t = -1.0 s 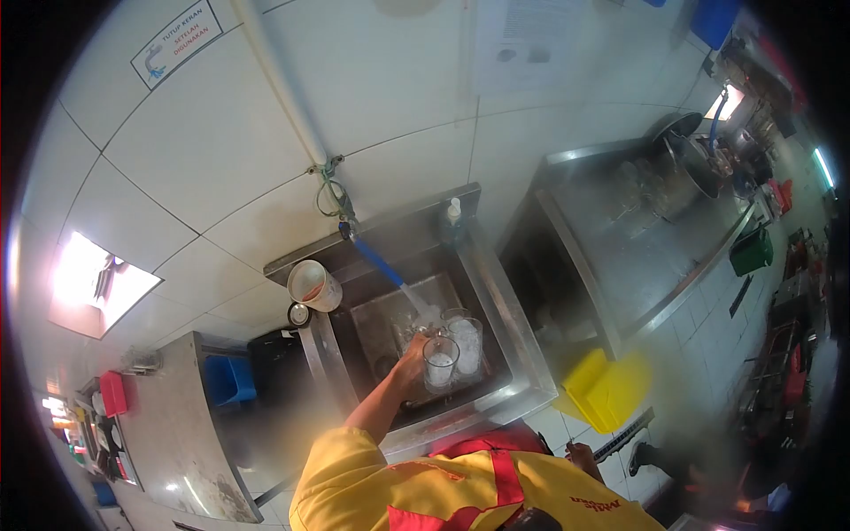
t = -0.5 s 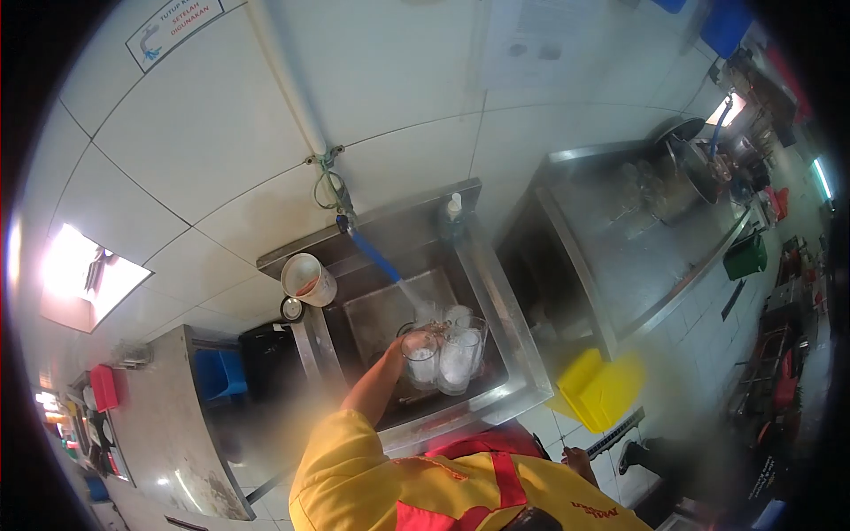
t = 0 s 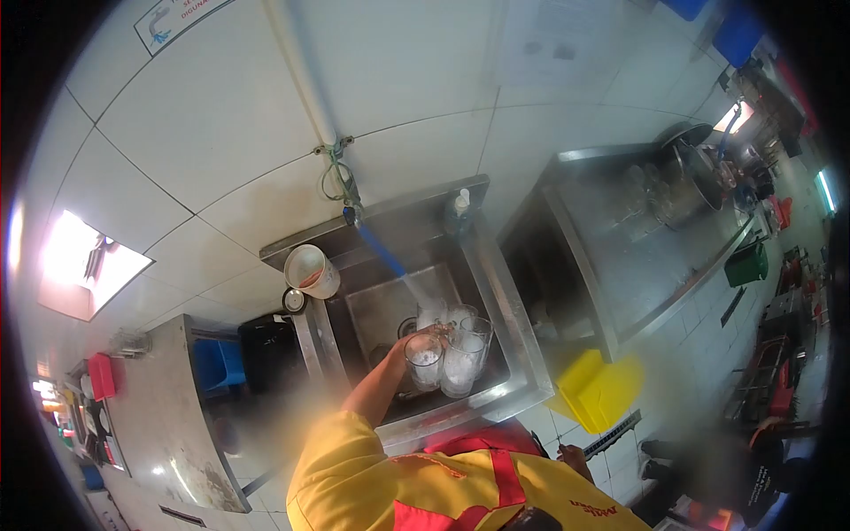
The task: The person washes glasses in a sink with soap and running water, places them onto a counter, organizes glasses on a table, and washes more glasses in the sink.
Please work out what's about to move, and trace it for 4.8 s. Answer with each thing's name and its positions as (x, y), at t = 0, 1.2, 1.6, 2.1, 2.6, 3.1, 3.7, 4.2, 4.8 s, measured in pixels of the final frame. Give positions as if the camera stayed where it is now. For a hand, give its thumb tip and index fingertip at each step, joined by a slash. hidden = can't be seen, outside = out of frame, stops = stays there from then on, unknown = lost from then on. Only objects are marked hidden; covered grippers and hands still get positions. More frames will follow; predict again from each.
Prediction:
bunch of clear glass mugs: (448, 350) (452, 353) (446, 356) (454, 348) (453, 340) (449, 341) (436, 338) (438, 347) (417, 344)
left hand: (439, 336)/(449, 334) (450, 344)/(462, 348) (440, 344)/(449, 341) (439, 327)/(452, 331) (436, 320)/(452, 327) (443, 318)/(456, 321) (445, 338)/(442, 331) (448, 351)/(446, 345) (425, 327)/(422, 326)

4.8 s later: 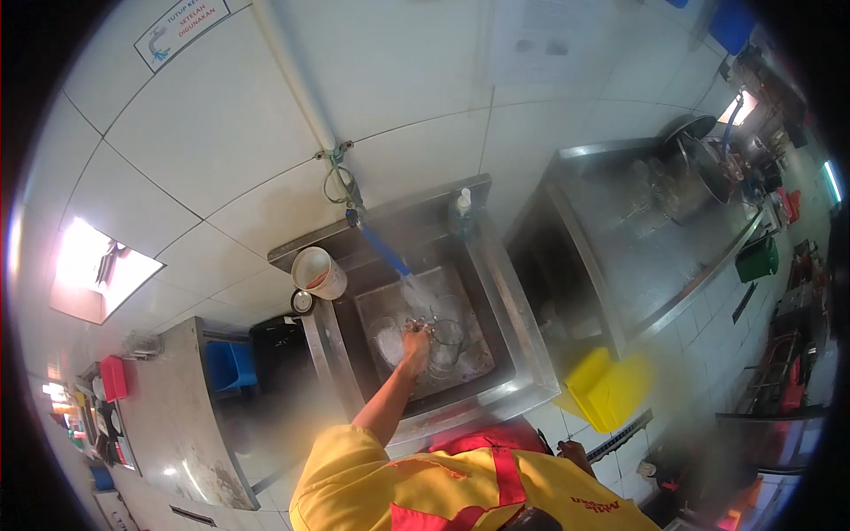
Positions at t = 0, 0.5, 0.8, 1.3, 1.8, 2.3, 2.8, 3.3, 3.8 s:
bunch of clear glass mugs: (422, 342) (410, 333) (411, 326) (413, 316) (428, 335) (446, 347) (431, 350) (490, 338) (624, 283)
left hand: (430, 326)/(427, 325) (413, 314)/(410, 315) (404, 310)/(404, 309) (406, 301)/(407, 299) (418, 318)/(425, 314) (441, 346)/(449, 343) (424, 348)/(431, 341) (484, 336)/(496, 331) (626, 282)/(633, 287)
right hand: (559, 443)/(559, 451) (563, 441)/(561, 448) (565, 440)/(563, 448) (566, 443)/(564, 450) (565, 437)/(563, 446) (569, 441)/(568, 449) (564, 443)/(563, 450) (585, 399)/(589, 396) (664, 312)/(690, 292)

